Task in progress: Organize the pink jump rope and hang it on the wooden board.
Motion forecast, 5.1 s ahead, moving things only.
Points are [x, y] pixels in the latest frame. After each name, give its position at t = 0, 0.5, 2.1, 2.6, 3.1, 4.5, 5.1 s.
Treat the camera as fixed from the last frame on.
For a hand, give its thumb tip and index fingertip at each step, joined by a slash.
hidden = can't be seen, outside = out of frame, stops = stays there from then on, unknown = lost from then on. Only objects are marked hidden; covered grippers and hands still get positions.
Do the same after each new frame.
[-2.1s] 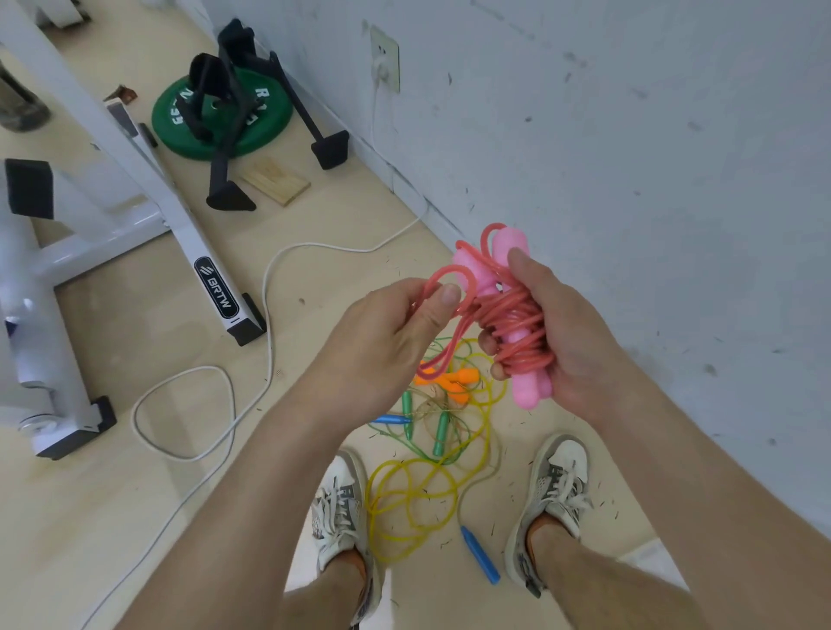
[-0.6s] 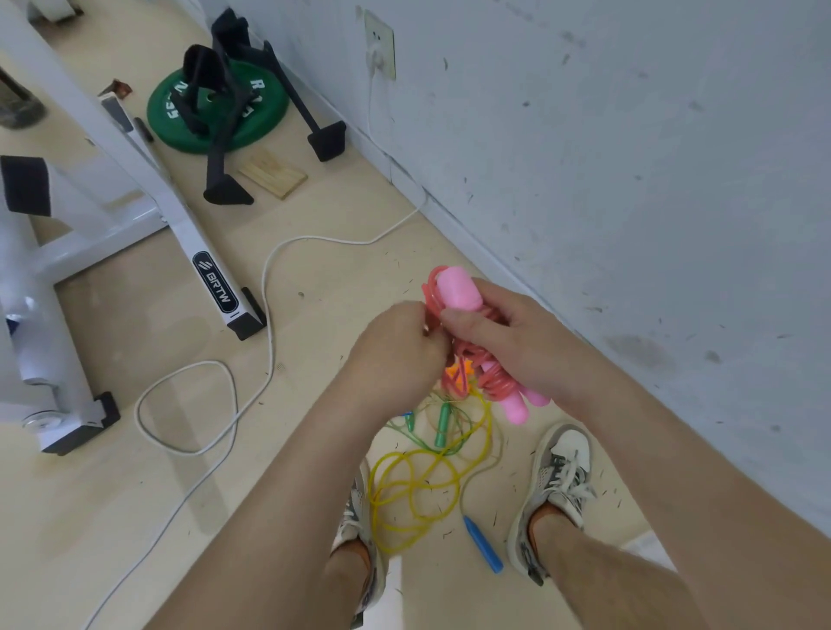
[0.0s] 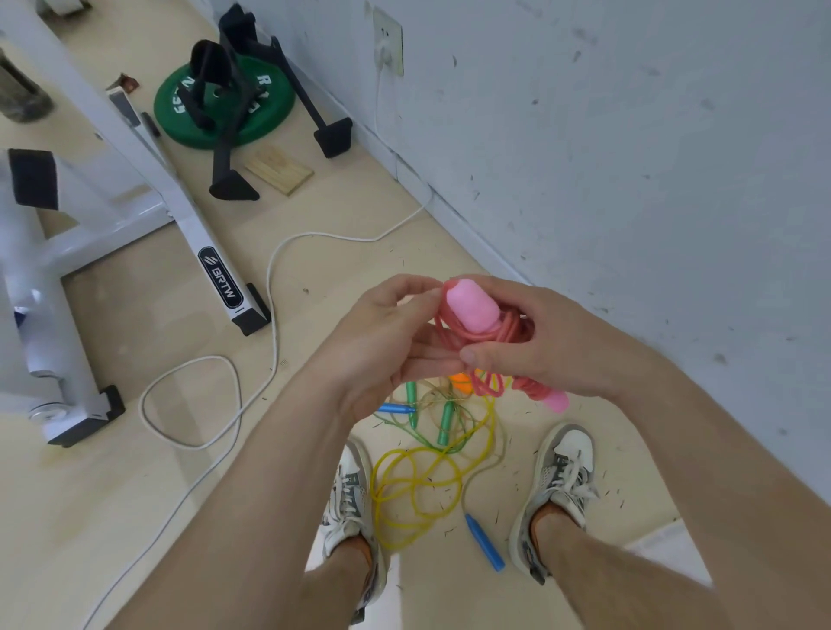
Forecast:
pink jump rope: [493, 335] [519, 390] [434, 332] [471, 395] [480, 421] hidden hidden
left hand: [446, 294]/[459, 300] [454, 371]/[465, 369] [512, 369]/[550, 368] [461, 308]/[477, 288] [517, 320]/[553, 309] unknown
right hand: [458, 354]/[441, 290] [492, 436]/[463, 392] unknown

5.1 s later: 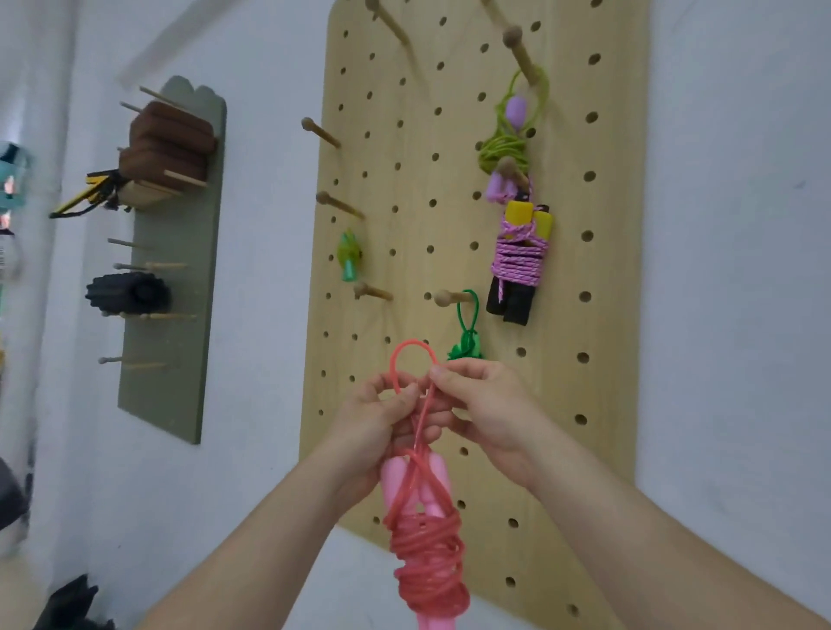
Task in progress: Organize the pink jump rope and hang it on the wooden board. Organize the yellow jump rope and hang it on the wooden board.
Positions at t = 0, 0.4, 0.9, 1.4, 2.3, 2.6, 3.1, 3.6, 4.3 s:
pink jump rope: [426, 539] [327, 395] [355, 337] [371, 368] hidden hidden hidden hidden hidden
left hand: [420, 387]/[423, 383] [332, 320]/[333, 312] [351, 296]/[361, 285] [351, 353]/[355, 350] outside outside outside outside outside
right hand: [432, 372]/[422, 381] [381, 313]/[377, 315] [398, 297]/[391, 298] [394, 335]/[394, 359] outside outside outside outside outside

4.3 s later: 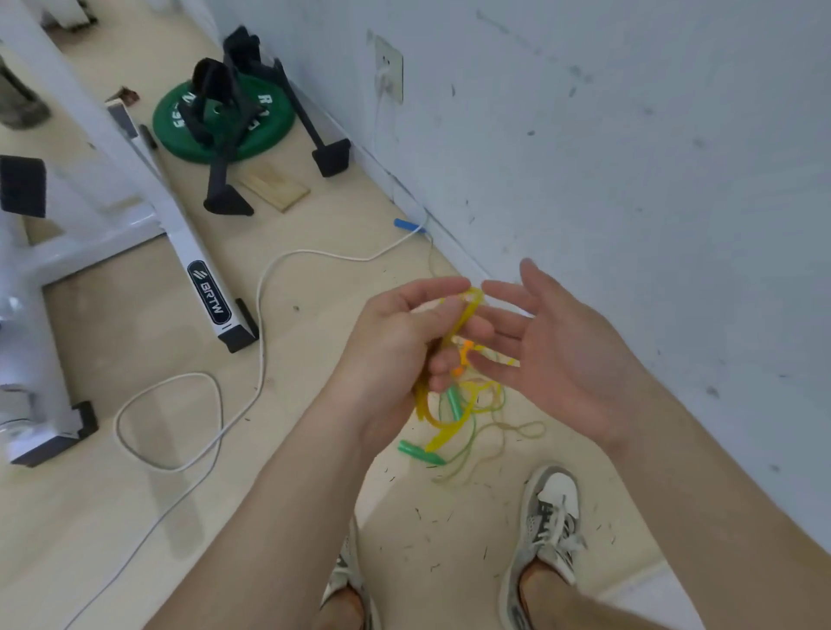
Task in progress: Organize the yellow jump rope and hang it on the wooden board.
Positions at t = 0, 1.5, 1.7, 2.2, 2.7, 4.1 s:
yellow jump rope with orange handles: [454, 357] [473, 364] [433, 351] [407, 403] [505, 305] [440, 435]
left hand: [458, 304]/[471, 289] [480, 288]/[490, 326] [366, 253]/[387, 267] [326, 286]/[340, 296] [503, 476]/[503, 485] [424, 385]/[425, 389]
right hand: [514, 267]/[473, 291] [552, 241]/[478, 276] [470, 317]/[439, 378] [499, 304]/[460, 350] [468, 318]/[473, 311] [496, 312]/[468, 310]

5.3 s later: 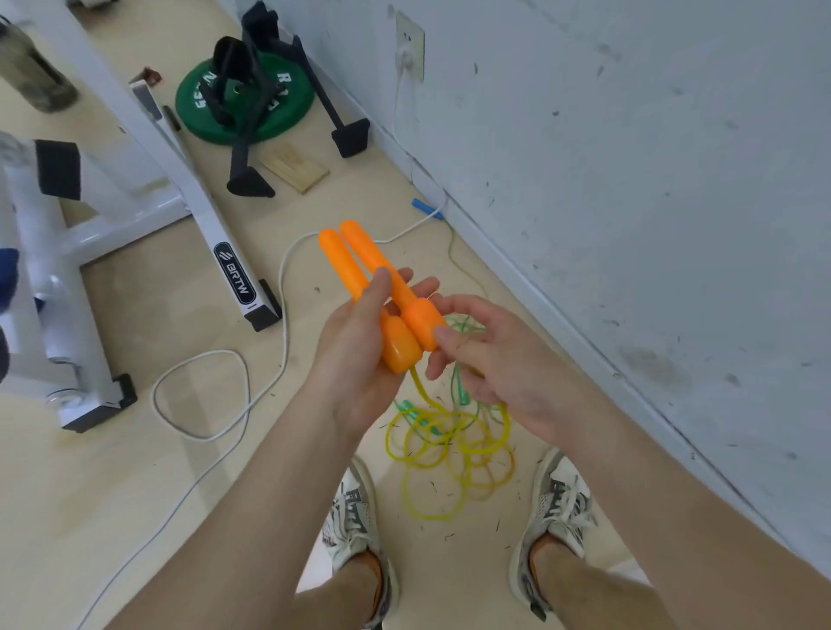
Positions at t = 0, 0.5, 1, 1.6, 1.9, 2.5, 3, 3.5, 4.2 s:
yellow jump rope with orange handles: [403, 327] [515, 340] [510, 412] [633, 322] hidden hidden hidden hidden hidden
left hand: [385, 274]/[414, 281] [509, 351]/[524, 308] [494, 437]/[549, 304] [466, 336]/[448, 391] [575, 426]/[529, 508] outside unknown
right hand: [438, 327]/[427, 313] [459, 313]/[403, 356] [465, 410]/[450, 386] [605, 367]/[556, 304] unknown

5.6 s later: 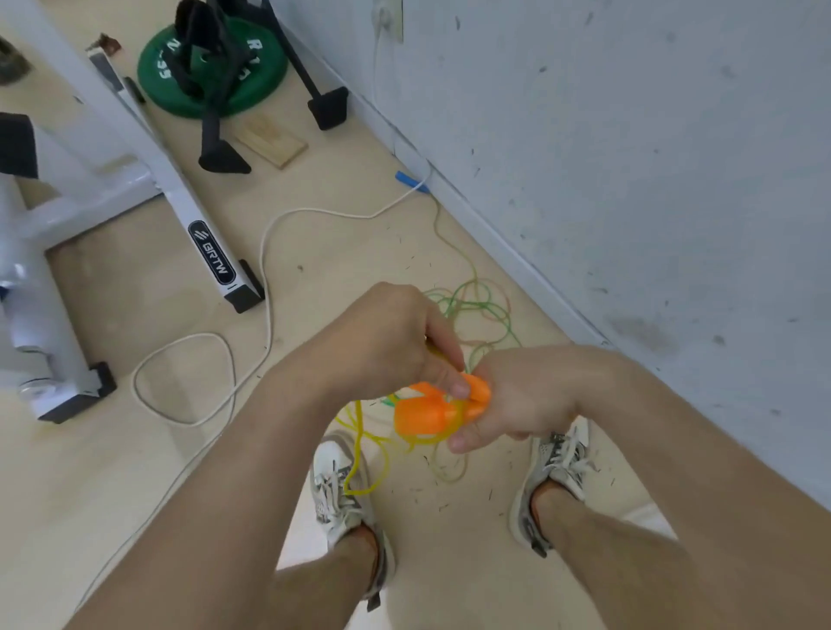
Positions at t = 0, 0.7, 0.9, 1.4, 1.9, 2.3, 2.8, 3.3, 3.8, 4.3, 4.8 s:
yellow jump rope with orange handles: [441, 405] [475, 280] [503, 272] [474, 399] [476, 418] [479, 352] [497, 273] [467, 380] [460, 427] [509, 258] [504, 274]
left hand: [478, 390]/[473, 363] [453, 298]/[450, 320] [470, 300]/[483, 326] [511, 367]/[517, 341] [506, 359]/[501, 372] [521, 331]/[484, 353] [483, 307]/[467, 323] [493, 325]/[492, 313] [500, 349]/[484, 382] [488, 285]/[498, 323] [491, 317]/[491, 324]
right hand: [442, 449]/[494, 439] [453, 350]/[470, 343] [479, 328]/[511, 323] [490, 428]/[513, 417] [506, 443]/[529, 443] [509, 411]/[492, 399] [506, 323]/[523, 321] [511, 394]/[517, 400] [453, 384]/[494, 457] [529, 214]/[492, 313] [553, 246]/[518, 309]

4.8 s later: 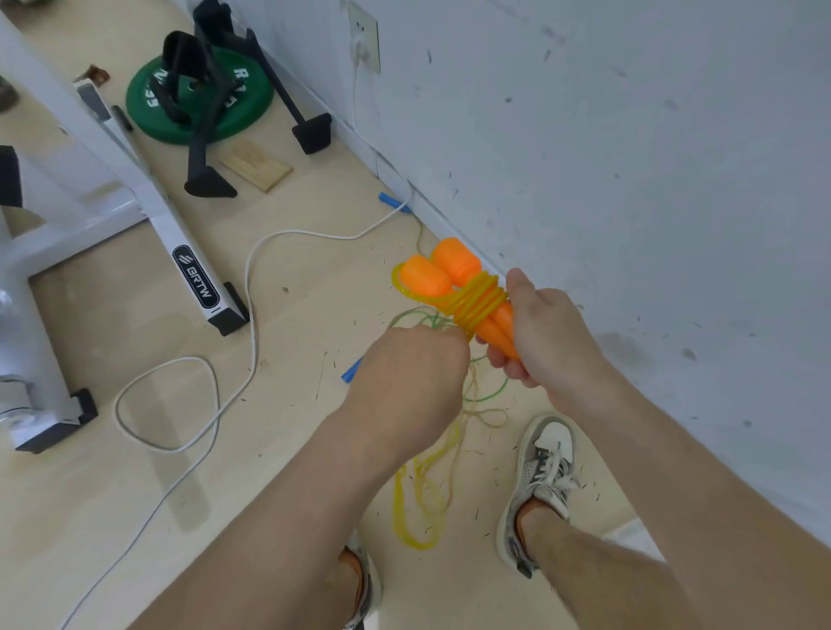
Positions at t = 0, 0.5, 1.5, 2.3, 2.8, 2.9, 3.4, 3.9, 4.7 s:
yellow jump rope with orange handles: [467, 299] [463, 312] [449, 317] [471, 380] [440, 434] [438, 441] [429, 397] [473, 292] [459, 368]
left hand: [456, 340]/[455, 347] [491, 355]/[467, 362] [441, 338]/[452, 377] [474, 382]/[462, 381] [480, 396]/[481, 377] [486, 394]/[481, 380] [472, 340]/[487, 366] [467, 342]/[477, 352] [462, 372]/[441, 353]
right hand: [513, 271]/[483, 331] [510, 282]/[505, 327] [488, 273]/[482, 323] [470, 304]/[484, 366] [431, 319]/[473, 418] [431, 316]/[469, 412] [449, 276]/[462, 362] [535, 262]/[530, 305] [482, 313]/[489, 356]

